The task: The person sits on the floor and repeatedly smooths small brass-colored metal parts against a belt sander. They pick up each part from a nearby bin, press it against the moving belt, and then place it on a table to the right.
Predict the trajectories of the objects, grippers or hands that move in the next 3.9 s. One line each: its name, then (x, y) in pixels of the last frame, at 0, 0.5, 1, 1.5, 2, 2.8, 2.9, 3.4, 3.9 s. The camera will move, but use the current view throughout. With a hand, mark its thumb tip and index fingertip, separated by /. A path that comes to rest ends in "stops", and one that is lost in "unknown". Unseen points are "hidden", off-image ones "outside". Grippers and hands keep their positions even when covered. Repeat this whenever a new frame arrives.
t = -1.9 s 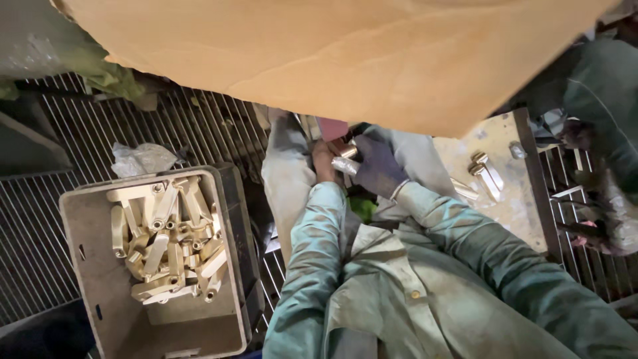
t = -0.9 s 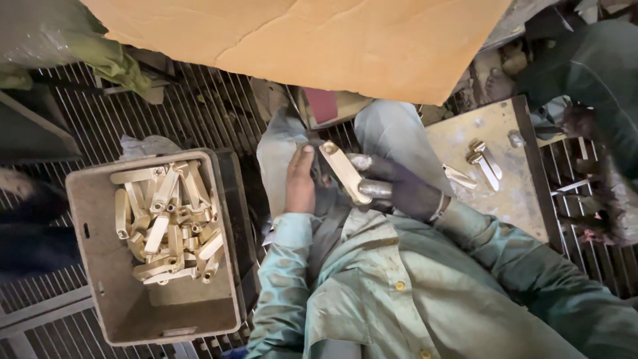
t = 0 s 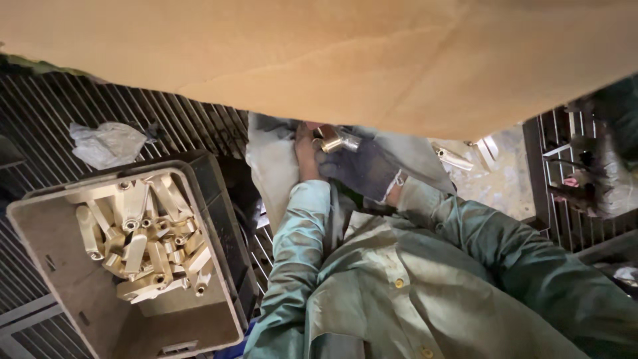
brass lever handle: (329, 138) (327, 133) (325, 129) (349, 202) (354, 211) (354, 205) (353, 209) (354, 221) (338, 186)
small dark pad: (318, 146) (318, 151) (318, 159) (317, 170) (323, 180) (322, 186) (325, 194) (336, 205) (318, 192)
left hand: (324, 135)/(315, 116) (325, 126)/(320, 115) (315, 107)/(322, 103) (311, 179)/(323, 161) (314, 188)/(327, 166) (318, 180)/(326, 164) (320, 181)/(329, 168) (336, 184)/(345, 182) (318, 192)/(323, 180)
right hand: (346, 127)/(324, 134) (316, 150)/(316, 139) (322, 162)/(321, 141) (373, 225)/(355, 209) (374, 217)/(354, 208) (379, 218)/(351, 195) (379, 228)/(350, 193) (371, 233)/(351, 215) (357, 216)/(353, 189)

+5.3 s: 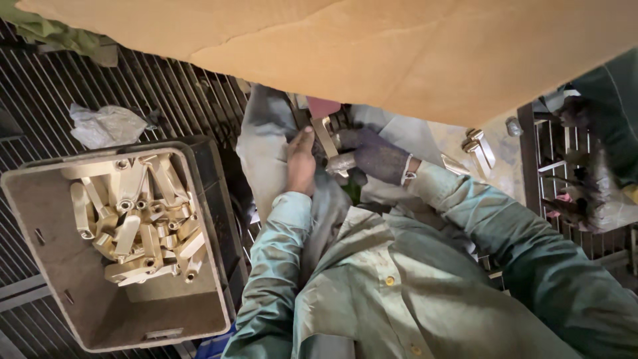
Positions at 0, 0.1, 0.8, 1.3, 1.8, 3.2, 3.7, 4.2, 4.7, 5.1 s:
brass lever handle: (326, 140) (325, 139) (327, 140) (329, 138) (328, 141) (341, 177) (330, 139) stops
small dark pad: (315, 152) (316, 151) hidden hidden hidden (318, 168) (317, 149) stops
left hand: (309, 130)/(317, 128) (309, 129)/(314, 125) (308, 126)/(316, 121) (313, 134)/(318, 121) (310, 123)/(318, 122) (326, 172)/(332, 146) (317, 134)/(321, 123) (314, 125)/(322, 124) (312, 124)/(318, 120) (317, 135)/(320, 125)
right hand: (333, 166)/(333, 165) (335, 155)/(330, 157) (331, 152)/(331, 153) (337, 169)/(332, 151) (330, 134)/(329, 136) (350, 212)/(343, 185) (332, 168)/(336, 139) (341, 143)/(328, 143) (325, 148)/(323, 143) (333, 171)/(333, 139)

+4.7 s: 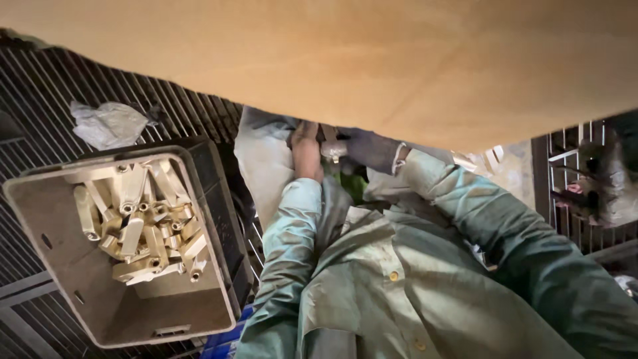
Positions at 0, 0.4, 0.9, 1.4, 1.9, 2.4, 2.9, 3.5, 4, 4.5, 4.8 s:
brass lever handle: (329, 137) (329, 140) (330, 138) (327, 131) (336, 151) (354, 196) (350, 199) (358, 169) (355, 135) (340, 112) (336, 114)
small dark pad: (317, 148) (317, 149) (318, 148) (320, 153) (321, 159) (265, 197) (313, 171) (335, 153) (332, 137) (337, 133) (338, 132)
left hand: (312, 119)/(318, 113) (316, 132)/(320, 121) (314, 130)/(319, 122) (307, 112)/(317, 108) (318, 144)/(326, 130) (272, 198)/(261, 182) (321, 185)/(317, 158) (324, 139)/(338, 136) (321, 125)/(332, 118) (321, 118)/(328, 112) (323, 121)/(334, 116)
right hand: (324, 146)/(322, 140) (333, 170)/(333, 137) (332, 171)/(331, 152) (327, 114)/(319, 112) (339, 187)/(334, 151) (358, 229)/(351, 198) (359, 232)/(348, 205) (366, 190)/(361, 164) (365, 147)/(357, 127) (357, 115)/(359, 92) (365, 70)/(366, 47)

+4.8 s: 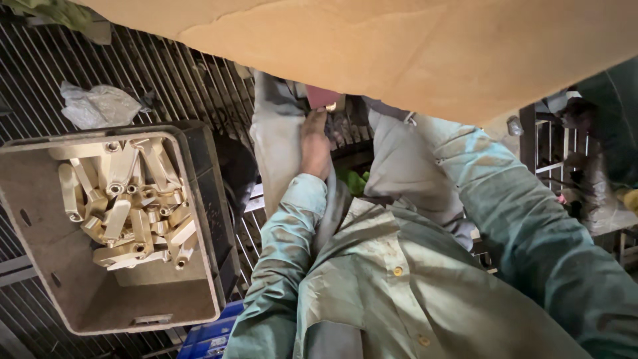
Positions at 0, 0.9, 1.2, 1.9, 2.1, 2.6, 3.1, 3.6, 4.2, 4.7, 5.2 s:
brass lever handle: (333, 104) (339, 109) (375, 146) (477, 124) hidden hidden hidden (458, 157) stops
brass lever handle: (154, 167) (154, 167) (154, 167) (154, 167) (154, 167) (154, 167) (146, 166) (310, 218) (343, 165) (342, 131) (339, 119)
small dark pad: (334, 126) (328, 143) (327, 149) (309, 157) (227, 169) (147, 164) (144, 185) (285, 203) (309, 162) (320, 137) (322, 135)
left hand: (320, 113)/(330, 109) (319, 127)/(333, 132) (324, 155)/(330, 140) (306, 162)/(307, 144) (234, 172)/(224, 155) (160, 156)/(145, 160) (167, 174)/(156, 175) (305, 220)/(299, 192) (308, 152)/(317, 139) (315, 116)/(323, 115) (311, 110)/(318, 106)
right hand: (364, 62)/(367, 39) (353, 102)/(350, 81) (379, 161)/(383, 138) (454, 142)/(472, 128) (460, 125)/(471, 118) (487, 151)/(494, 144) (431, 131)/(437, 120) (329, 211)/(311, 178) (363, 182)/(376, 157) (350, 150)/(366, 129) (342, 134)/(358, 114)

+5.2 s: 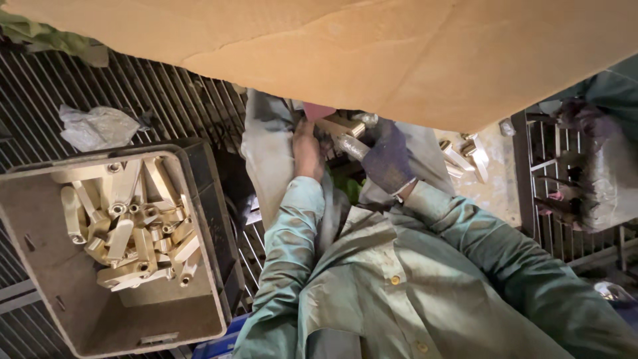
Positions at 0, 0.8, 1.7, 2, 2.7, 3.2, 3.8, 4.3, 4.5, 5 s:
brass lever handle: (339, 126) (324, 126) (329, 123) (336, 124) (358, 194) (353, 189) (358, 186) (349, 163) (343, 149) (341, 124)
small dark pad: (322, 143) (319, 144) (319, 137) (323, 137) (325, 170) (319, 164) (313, 158) (315, 156) (312, 141) (322, 134)
left hand: (310, 119)/(317, 115) (302, 118)/(309, 122) (301, 111)/(310, 110) (312, 117)/(318, 108) (317, 176)/(329, 157) (315, 167)/(326, 150) (314, 165)/(323, 148) (313, 135)/(323, 140) (302, 125)/(320, 129) (310, 114)/(321, 119)
right hand: (343, 141)/(358, 120) (329, 133)/(337, 132) (335, 132)/(353, 123) (343, 137)/(359, 118) (376, 214)/(383, 182) (370, 213)/(378, 178) (388, 196)/(369, 179) (361, 199)/(370, 167) (354, 182)/(372, 164) (340, 145)/(359, 131)

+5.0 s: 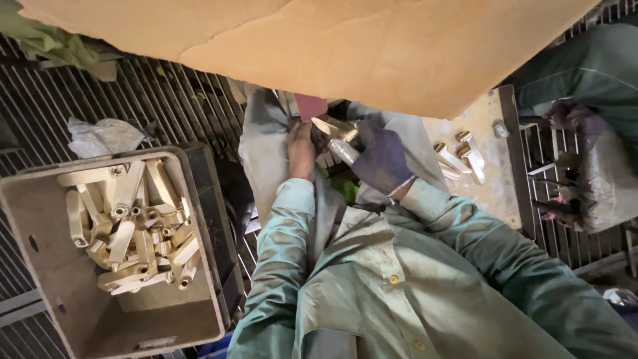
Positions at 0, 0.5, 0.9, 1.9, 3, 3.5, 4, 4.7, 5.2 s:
brass lever handle: (334, 128) (329, 126) (317, 127) (327, 123) (342, 181) (351, 181) (330, 159) (321, 140) (317, 133)
small dark pad: (318, 140) (313, 139) (309, 140) (313, 134) (305, 171) (332, 205) (310, 157) (308, 147) hidden
left hand: (305, 120)/(317, 125) (306, 129)/(304, 116) (291, 124)/(296, 118) (299, 116)/(303, 109) (302, 173)/(313, 157) (330, 184)/(337, 189) (319, 157)/(320, 141) (309, 133)/(315, 126) (304, 120)/(312, 115)
right hand: (333, 147)/(351, 133) (323, 137)/(335, 119) (311, 133)/(321, 139) (325, 139)/(330, 119) (363, 212)/(362, 173) (350, 205)/(342, 176) (334, 189)/(325, 168) (323, 172)/(320, 162) (315, 128)/(311, 136)

